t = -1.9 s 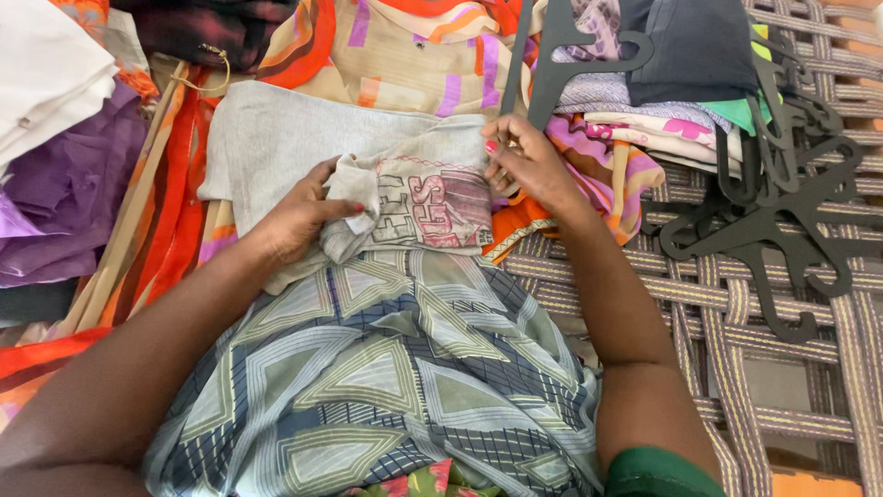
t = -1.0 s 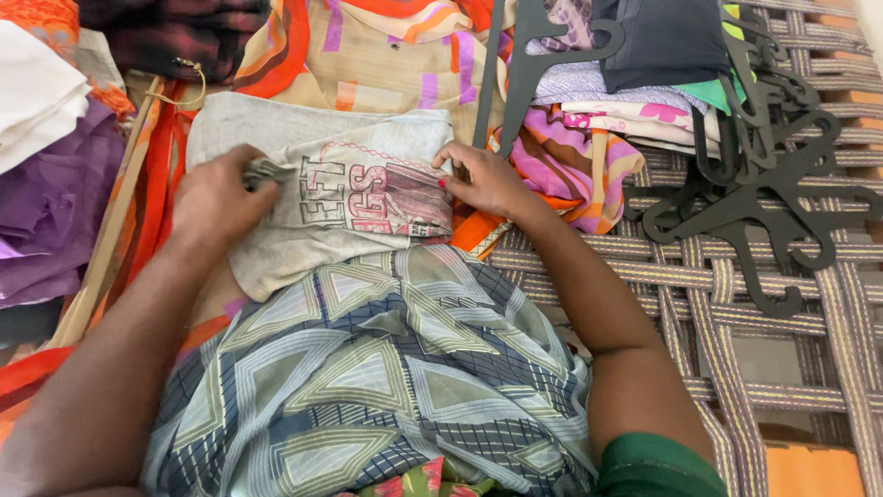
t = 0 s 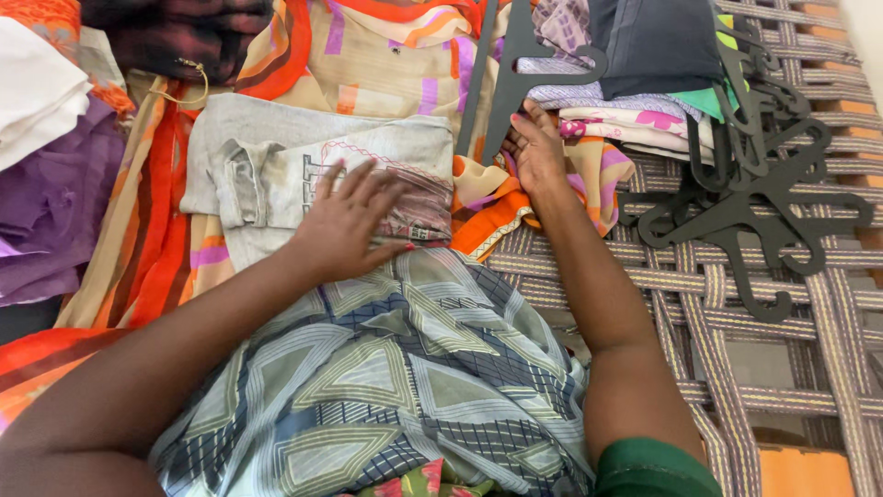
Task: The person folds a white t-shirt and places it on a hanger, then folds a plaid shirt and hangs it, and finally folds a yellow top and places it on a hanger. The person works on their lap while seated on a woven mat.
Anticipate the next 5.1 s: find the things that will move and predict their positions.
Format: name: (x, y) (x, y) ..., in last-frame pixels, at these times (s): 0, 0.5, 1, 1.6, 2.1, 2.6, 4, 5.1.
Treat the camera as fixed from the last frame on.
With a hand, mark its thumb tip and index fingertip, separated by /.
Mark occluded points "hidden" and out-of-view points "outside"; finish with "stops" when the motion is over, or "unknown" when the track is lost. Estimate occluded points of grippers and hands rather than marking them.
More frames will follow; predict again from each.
light grey printed t-shirt: (315, 173) (317, 176) (318, 176) (317, 135) (320, 163) (310, 166) (312, 177) (396, 155)
black plastic hanger: (516, 66) (511, 70) (507, 75) (511, 76) (454, 121) (422, 137) (391, 146) (331, 125)
left hand: (406, 248)/(400, 181) (427, 198)/(441, 193) (448, 245)/(433, 199) (288, 78)/(300, 66) (415, 192)/(424, 160) (418, 219)/(424, 174) (393, 194)/(382, 169) (346, 171)/(329, 115)
right hand: (518, 116)/(521, 98) (534, 114)/(518, 102) (536, 114)/(520, 111) (508, 132)/(503, 115) (465, 159)/(454, 142) (442, 190)/(437, 170) (446, 174)/(443, 172) (481, 129)/(484, 105)

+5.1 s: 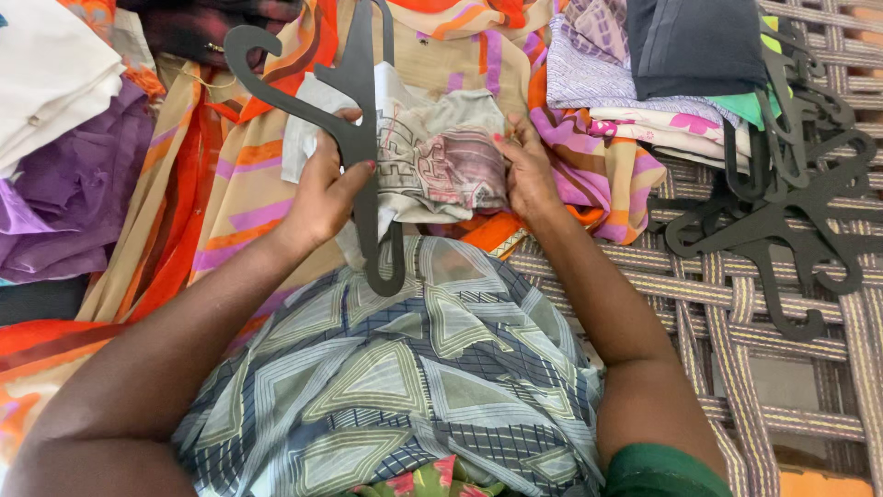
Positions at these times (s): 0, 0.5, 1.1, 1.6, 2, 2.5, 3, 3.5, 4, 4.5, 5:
light grey printed t-shirt: (411, 155) (408, 139) (406, 118) (509, 69) (643, 60) (671, 68) (662, 65) stops
black plastic hanger: (352, 121) (343, 115) (449, 59) (639, 32) (780, 39) (806, 57) (784, 80) (737, 60) stops
black plastic hanger: (811, 202) (811, 202) (811, 202) (811, 202) (811, 202) (811, 202) (811, 202) (813, 207) (842, 128) (664, 153) (635, 150)
left hand: (364, 168)/(351, 111) (387, 158)/(348, 110) (383, 204)/(386, 173) (391, 211)/(396, 193) (389, 211)/(394, 194) (389, 211)/(393, 195) (386, 212)/(391, 195) (388, 210)/(393, 194) (389, 211)/(395, 196) (373, 171)/(371, 153) (156, 15)/(172, 12)
right hand: (499, 133)/(502, 109) (406, 260)/(406, 200) (521, 140)/(517, 125) (645, 78)/(638, 71) (778, 65)/(766, 68) (799, 108)/(791, 112) (787, 120)/(791, 116) (779, 191)/(821, 184) (839, 137)/(871, 109) (617, 132)/(619, 105) (601, 142)/(598, 118)

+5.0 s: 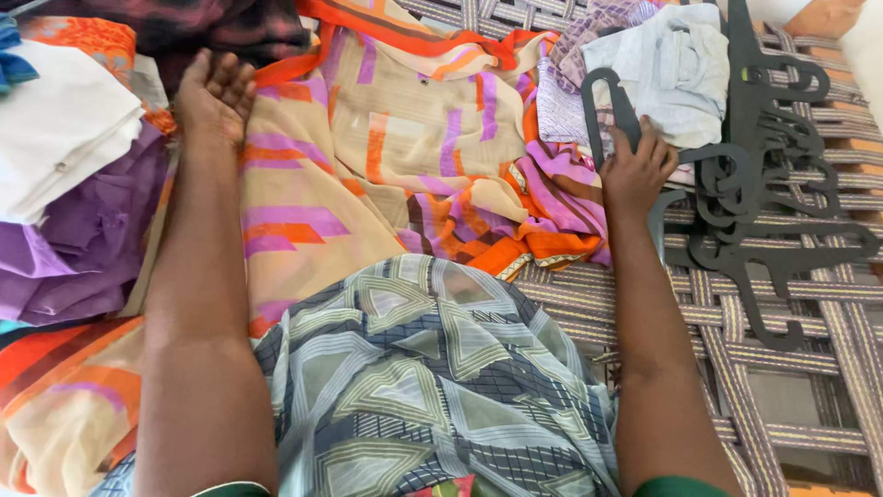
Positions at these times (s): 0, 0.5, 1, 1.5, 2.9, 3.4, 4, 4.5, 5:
black plastic hanger: (660, 168) (656, 177) (656, 179) (651, 179) (624, 167) stops
red and black plaid shirt: (214, 30) (214, 30) (216, 8) (372, 87) (389, 80) (421, 102) (479, 125) (472, 177) (468, 173)
black plastic hanger: hidden hidden hidden (390, 90) (404, 57) (446, 73) (349, 47) (383, 76) (386, 61)
left hand: (197, 52)/(210, 48) (152, 18)/(181, 27) (225, 36)/(232, 40) (468, 219)/(457, 215) (404, 95)/(398, 67) (416, 129)/(421, 98) (345, 89)/(330, 65) (365, 116)/(356, 96) (371, 106)/(360, 83)
right hand: (619, 158)/(615, 134) (617, 164)/(613, 140) (615, 165)/(609, 144) (605, 164)/(601, 143) (509, 151)/(542, 93) (509, 155)/(528, 108) (596, 130)/(583, 107) (549, 166)/(514, 154) (541, 156)/(512, 144)

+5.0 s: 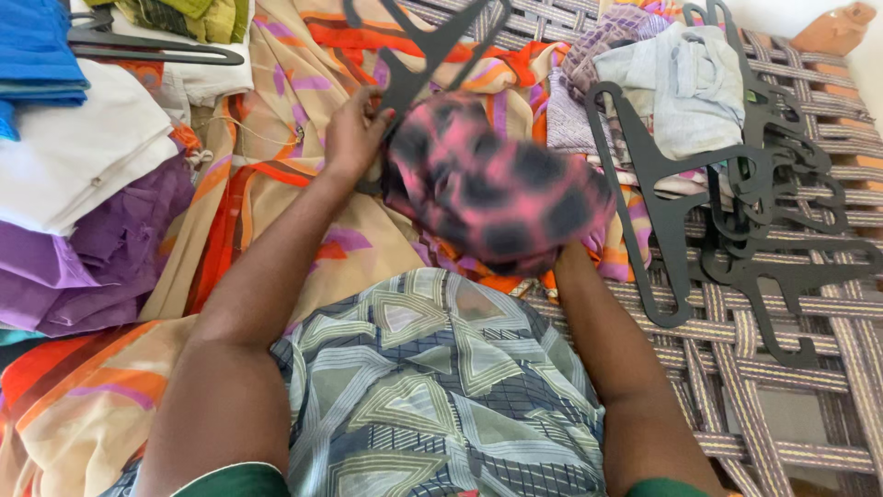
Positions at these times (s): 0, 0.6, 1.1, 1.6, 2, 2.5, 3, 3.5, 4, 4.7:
red and black plaid shirt: (490, 182) (472, 143) (475, 145) (471, 142) (477, 141) (455, 123) (486, 152) (474, 202) (528, 268) (528, 240)
black plastic hanger: (411, 72) (348, 49) (333, 44) (251, 30) (259, 41) stops
left hand: (389, 114)/(378, 91) (343, 108)/(352, 99) (335, 94)/(338, 93) (319, 77)/(267, 8) (423, 180)/(430, 120) (346, 35)/(353, 21) (375, 122)/(402, 89) (353, 215)/(379, 187) (399, 297)/(416, 292) (389, 192)/(387, 187)
right hand: (559, 163)/(529, 151) (574, 164)/(550, 147) (578, 168)/(554, 151) (578, 163)/(551, 148) (580, 158)/(554, 143) (542, 162)/(525, 151) (576, 136)/(558, 121) (581, 271)/(581, 227) (643, 299)/(623, 263) (689, 266)/(647, 237)

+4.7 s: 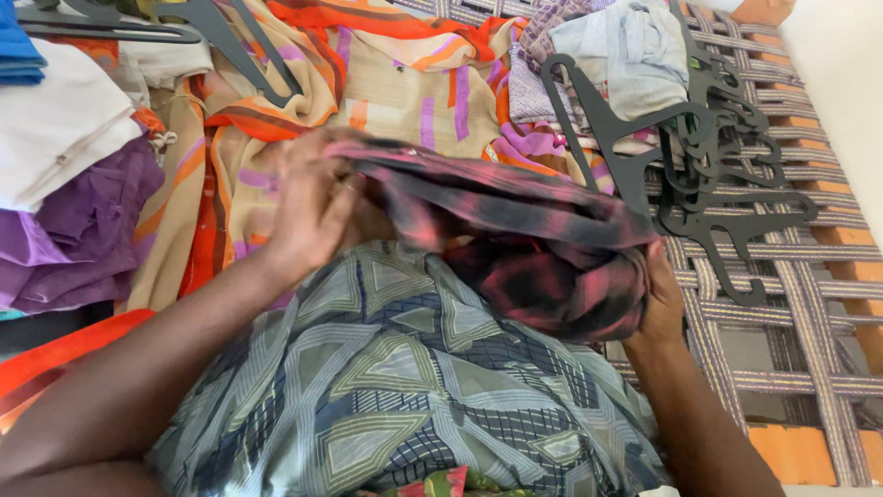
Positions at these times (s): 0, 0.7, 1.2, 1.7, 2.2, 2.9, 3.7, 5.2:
red and black plaid shirt: (504, 228) (309, 240) (417, 202) (434, 197) (487, 201) (466, 201) (454, 197) (462, 201)
left hand: (361, 183)/(359, 178) (146, 129)/(129, 128) (232, 126)/(204, 101) (312, 231)/(306, 157) (277, 201)/(304, 159) (277, 198)/(296, 145) (340, 217)/(334, 160) (251, 156)/(255, 145)
right hand: (659, 249)/(619, 223) (515, 330)/(501, 309) (675, 227)/(705, 204) (616, 265)/(653, 207) (750, 232)/(757, 222) (536, 283)/(533, 235) (563, 259)/(567, 221) (599, 240)/(592, 222)

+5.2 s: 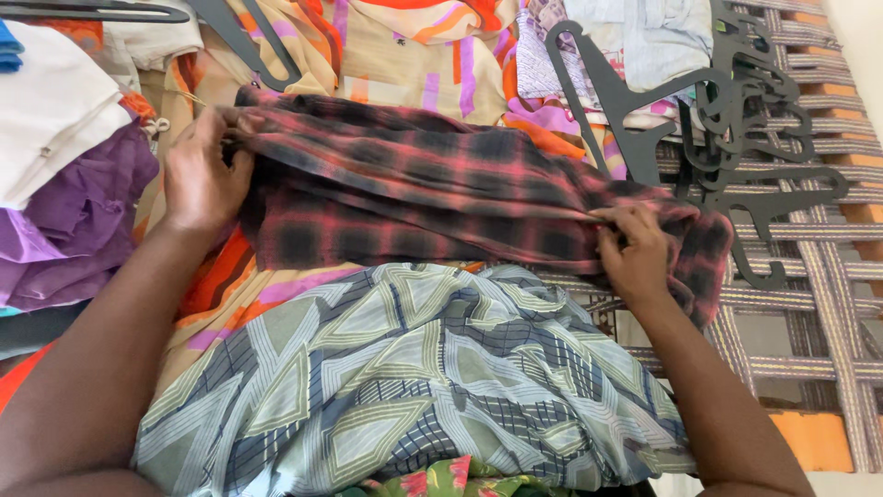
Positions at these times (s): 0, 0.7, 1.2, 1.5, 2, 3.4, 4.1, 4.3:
red and black plaid shirt: (462, 191) (458, 190) (454, 193) (470, 192) (507, 171) (498, 152) (501, 155) (453, 190)
left hand: (246, 150)/(249, 137) (247, 178)/(249, 142) (248, 169)/(242, 155) (270, 137)/(286, 115) (399, 51)/(385, 28) (384, 228)/(401, 188) (250, 156)/(275, 104) (170, 239)/(166, 169)
right hand: (603, 227)/(595, 209) (579, 279)/(576, 246) (647, 216)/(643, 214) (683, 169)/(682, 162) (714, 88)/(710, 88) (628, 243)/(633, 199) (654, 221)/(644, 189) (620, 251)/(594, 222)

